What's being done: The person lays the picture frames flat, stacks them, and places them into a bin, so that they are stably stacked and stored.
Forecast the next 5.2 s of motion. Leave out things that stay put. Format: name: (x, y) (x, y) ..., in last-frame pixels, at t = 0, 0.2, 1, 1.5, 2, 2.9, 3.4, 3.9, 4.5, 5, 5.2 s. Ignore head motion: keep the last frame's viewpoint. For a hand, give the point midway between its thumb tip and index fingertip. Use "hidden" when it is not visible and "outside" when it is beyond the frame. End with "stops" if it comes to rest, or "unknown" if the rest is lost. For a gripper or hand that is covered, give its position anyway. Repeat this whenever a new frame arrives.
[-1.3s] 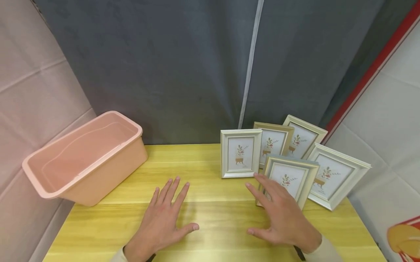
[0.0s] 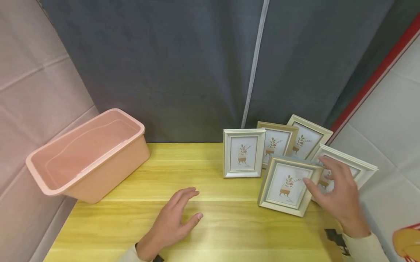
cream picture frame with gray-green trim: (289, 186) (289, 186) (285, 189) (274, 194) (259, 201) (244, 196) (238, 191) (233, 192) (230, 194) (227, 200) (224, 201)
left hand: (200, 204) (203, 206) (212, 206) (215, 197) (223, 195) (225, 200) (213, 200) (203, 200) (203, 202) (198, 199) (195, 197)
right hand: (315, 169) (312, 169) (309, 172) (298, 176) (284, 177) (267, 173) (264, 173) (261, 182) (259, 191) (251, 192) (248, 194)

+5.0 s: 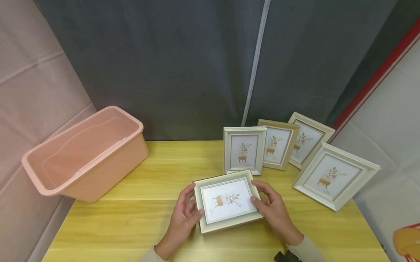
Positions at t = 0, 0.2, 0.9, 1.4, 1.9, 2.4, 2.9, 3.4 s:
cream picture frame with gray-green trim: (228, 200) (225, 201) (220, 202) stops
left hand: (198, 199) (195, 196) (192, 192) (193, 193) (193, 196) stops
right hand: (252, 191) (249, 193) (244, 198) (244, 200) (243, 201) (244, 196) (252, 175) (266, 149)

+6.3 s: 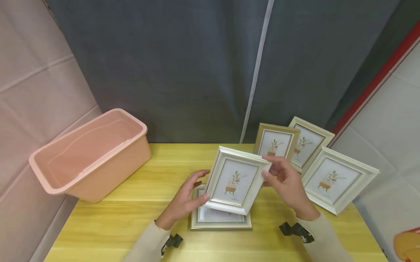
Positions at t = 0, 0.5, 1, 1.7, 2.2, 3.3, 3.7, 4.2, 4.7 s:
white picture frame with gold trim: (236, 181) (233, 189) (232, 184) (234, 183) (230, 182) (226, 194) (223, 198) (222, 198) (221, 201)
left hand: (209, 184) (215, 188) (212, 192) (207, 190) (201, 190) (198, 192) (195, 191) stops
right hand: (264, 167) (261, 173) (262, 172) (266, 178) (263, 185) (252, 186) (249, 190) (248, 192) (246, 195)

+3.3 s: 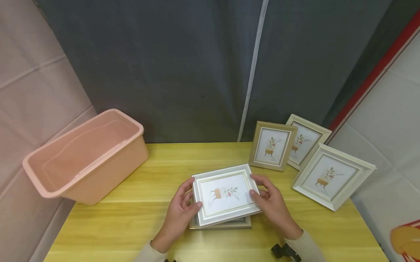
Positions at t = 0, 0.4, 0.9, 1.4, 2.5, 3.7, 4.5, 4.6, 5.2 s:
white picture frame with gold trim: (225, 194) (222, 197) (221, 197) (220, 200) stops
right hand: (251, 185) (248, 189) (246, 191) (245, 194) (247, 194) (305, 170) (371, 163) (375, 164) (370, 170)

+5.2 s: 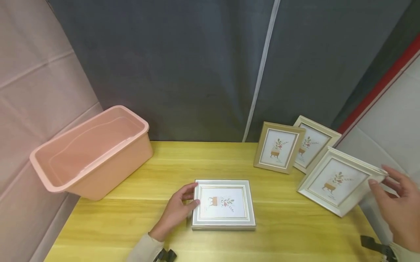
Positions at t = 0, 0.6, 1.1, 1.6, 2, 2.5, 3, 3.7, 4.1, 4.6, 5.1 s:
white picture frame with gold trim: (338, 181) (337, 185) (326, 185) (306, 181) (287, 183) (264, 192) (242, 204) (245, 192) (241, 188) (238, 184) (233, 181)
left hand: (198, 193) (198, 194) (198, 193) (198, 193) (200, 191) (215, 183) (223, 188) (220, 196) (211, 196) (203, 193) (206, 195)
right hand: (382, 176) (377, 179) (370, 177) (349, 175) (329, 175) (301, 178) (277, 183) (277, 177) (275, 178) (274, 178) (269, 185)

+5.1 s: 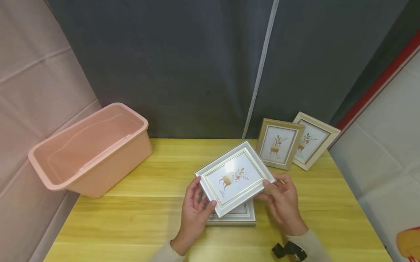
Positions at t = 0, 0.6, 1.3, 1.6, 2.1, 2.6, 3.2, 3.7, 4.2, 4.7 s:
white picture frame with gold trim: (234, 178) (229, 189) (226, 194) (224, 196) stops
left hand: (207, 192) (199, 191) (196, 188) (195, 186) (195, 187) stops
right hand: (269, 182) (259, 187) (252, 189) (250, 192) (249, 194) (249, 194) (257, 182) (276, 164) (299, 141) (303, 131)

